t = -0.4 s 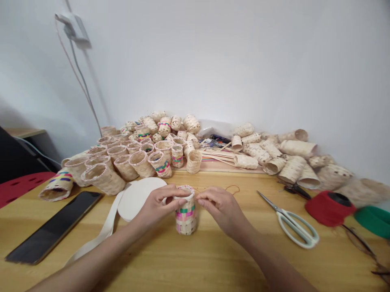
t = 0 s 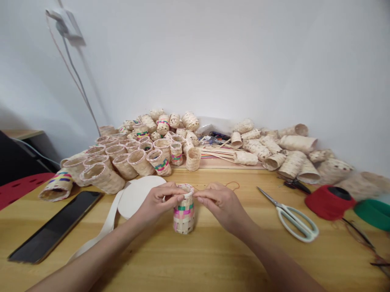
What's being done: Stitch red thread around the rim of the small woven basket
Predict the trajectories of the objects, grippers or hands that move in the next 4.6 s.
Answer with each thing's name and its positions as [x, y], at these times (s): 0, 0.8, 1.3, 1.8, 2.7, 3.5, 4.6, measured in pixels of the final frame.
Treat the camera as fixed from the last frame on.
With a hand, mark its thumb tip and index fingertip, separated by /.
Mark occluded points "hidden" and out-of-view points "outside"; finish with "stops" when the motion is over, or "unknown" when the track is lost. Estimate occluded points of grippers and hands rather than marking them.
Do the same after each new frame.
small woven basket with green and pink bands: [184, 210] [185, 211] [180, 195] [181, 195] [179, 197] [181, 199] [181, 194]
needle with red thread: [224, 187] [225, 187] [222, 188] [219, 189] [216, 185] [218, 185] [214, 185]
left hand: [184, 196]/[187, 199] [185, 197]/[188, 201] [185, 200]/[191, 199] [187, 201]/[193, 200] [182, 194]/[189, 189] [181, 195]/[187, 194] [186, 200]/[193, 199]
right hand: [199, 198]/[192, 198] [200, 198]/[193, 199] [200, 200]/[195, 205] [197, 201]/[192, 206] [206, 200]/[195, 198] [203, 199]/[194, 199] [199, 200]/[193, 203]

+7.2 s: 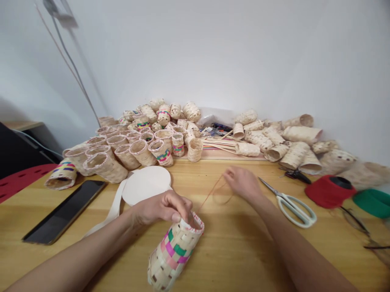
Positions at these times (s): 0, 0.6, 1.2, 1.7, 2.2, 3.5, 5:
small woven basket with green and pink bands: [174, 252] [175, 246] [176, 246] [176, 250] [176, 251] [184, 193] [185, 185]
needle with red thread: [214, 190] [200, 195] [193, 198] [191, 200] [191, 202] [199, 201] [197, 201]
left hand: [181, 222]/[185, 228] [180, 215]/[188, 220] [183, 216]/[189, 219] [183, 220]/[190, 222] [184, 219]/[189, 223] [186, 183]/[189, 186] [189, 190]/[194, 192]
right hand: [223, 176]/[225, 183] [198, 220]/[193, 219] [191, 221]/[196, 222] [189, 212]/[194, 217] [192, 201]/[196, 206] [198, 188]/[194, 192] [198, 190]/[195, 197]

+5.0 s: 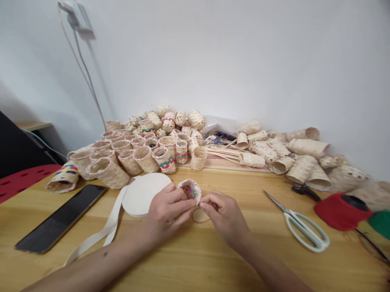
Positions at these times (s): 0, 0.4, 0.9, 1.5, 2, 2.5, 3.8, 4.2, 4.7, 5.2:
small woven basket with green and pink bands: [188, 196] [185, 192] [191, 200] [197, 205] [186, 248] [180, 250] [180, 252] [180, 251] [188, 238] [184, 201]
needle with red thread: [200, 214] [199, 214] [202, 214] [207, 208] [219, 216] [214, 227] [220, 196] [210, 202] [209, 207] [220, 196]
left hand: [192, 203]/[197, 204] [190, 200]/[195, 199] [195, 207]/[197, 210] [202, 220]/[206, 220] [196, 238]/[200, 244] [185, 230]/[191, 233] [187, 230]/[192, 232] [187, 232]/[193, 234] [197, 226]/[202, 227] [183, 186]/[182, 175]
right hand: [201, 203]/[198, 209] [202, 203]/[197, 198] [203, 202]/[198, 203] [207, 198]/[206, 207] [231, 174]/[232, 181] [206, 210]/[202, 210] [196, 218]/[200, 224] [198, 206]/[201, 213] [208, 196]/[209, 204] [197, 208]/[197, 214]

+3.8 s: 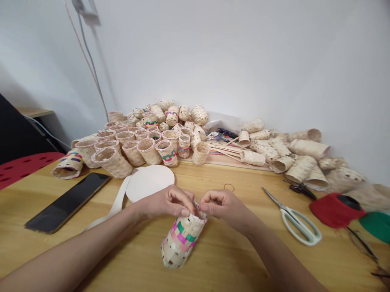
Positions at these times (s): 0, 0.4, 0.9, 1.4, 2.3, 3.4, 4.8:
small woven basket with green and pink bands: [183, 237] [183, 236] [190, 225] [186, 192] [190, 198] [188, 185] [200, 210]
needle with red thread: [222, 189] [211, 194] [211, 198] [222, 189] [204, 202] [204, 200] [211, 194]
left hand: [190, 217]/[195, 220] [190, 219]/[196, 222] [199, 215]/[204, 216] [186, 178]/[185, 168] [191, 187]/[197, 183] [194, 191]/[197, 192] [211, 218]/[208, 221]
right hand: [199, 207]/[202, 213] [200, 197]/[202, 204] [211, 188]/[212, 196] [200, 199]/[199, 204] [205, 193]/[201, 197] [204, 196]/[200, 200] [212, 184]/[212, 192]

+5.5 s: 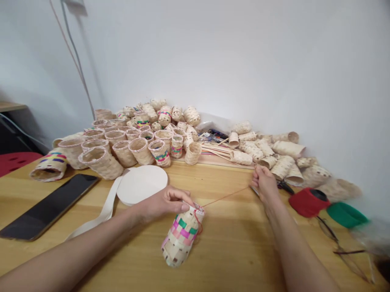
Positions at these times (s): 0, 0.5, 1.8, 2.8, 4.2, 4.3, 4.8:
small woven basket with green and pink bands: [182, 235] [181, 233] [181, 233] [193, 193] [192, 192] [191, 191] [185, 204]
needle with red thread: [225, 197] [196, 211] [201, 203] [204, 184] [187, 182] [185, 178] [202, 181]
left hand: [190, 210]/[196, 212] [188, 207]/[191, 209] [188, 209]/[191, 212] [190, 194]/[190, 196] [178, 179]/[179, 181] [175, 174]/[176, 177] [189, 195]/[196, 198]
right hand: [249, 159]/[250, 167] [197, 204]/[198, 212] [203, 191]/[197, 182] [193, 199]/[197, 208] [200, 193]/[203, 201] [201, 192]/[204, 200] [194, 205]/[195, 207]

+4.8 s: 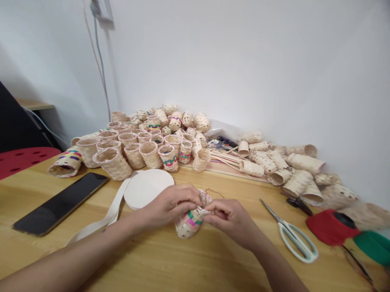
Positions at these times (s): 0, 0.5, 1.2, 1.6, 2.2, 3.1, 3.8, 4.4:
small woven basket with green and pink bands: [192, 216] [201, 223] [196, 228] [193, 223] [197, 209] [191, 216] [189, 219] [196, 212]
needle with red thread: [212, 192] [203, 202] [206, 198] [207, 197] [206, 198] [207, 194] [206, 194] [209, 193]
left hand: [198, 206]/[205, 211] [198, 211]/[204, 212] [200, 211]/[200, 211] [198, 202]/[201, 205] [205, 211]/[204, 211] [195, 196]/[194, 201] [201, 202]/[199, 208] [200, 202]/[194, 210]
right hand: [202, 218]/[202, 220] [211, 205]/[208, 209] [207, 214]/[204, 217] [209, 209]/[210, 216] [208, 202]/[207, 212] [207, 199]/[205, 206] [205, 205]/[203, 210] [210, 199]/[208, 205]

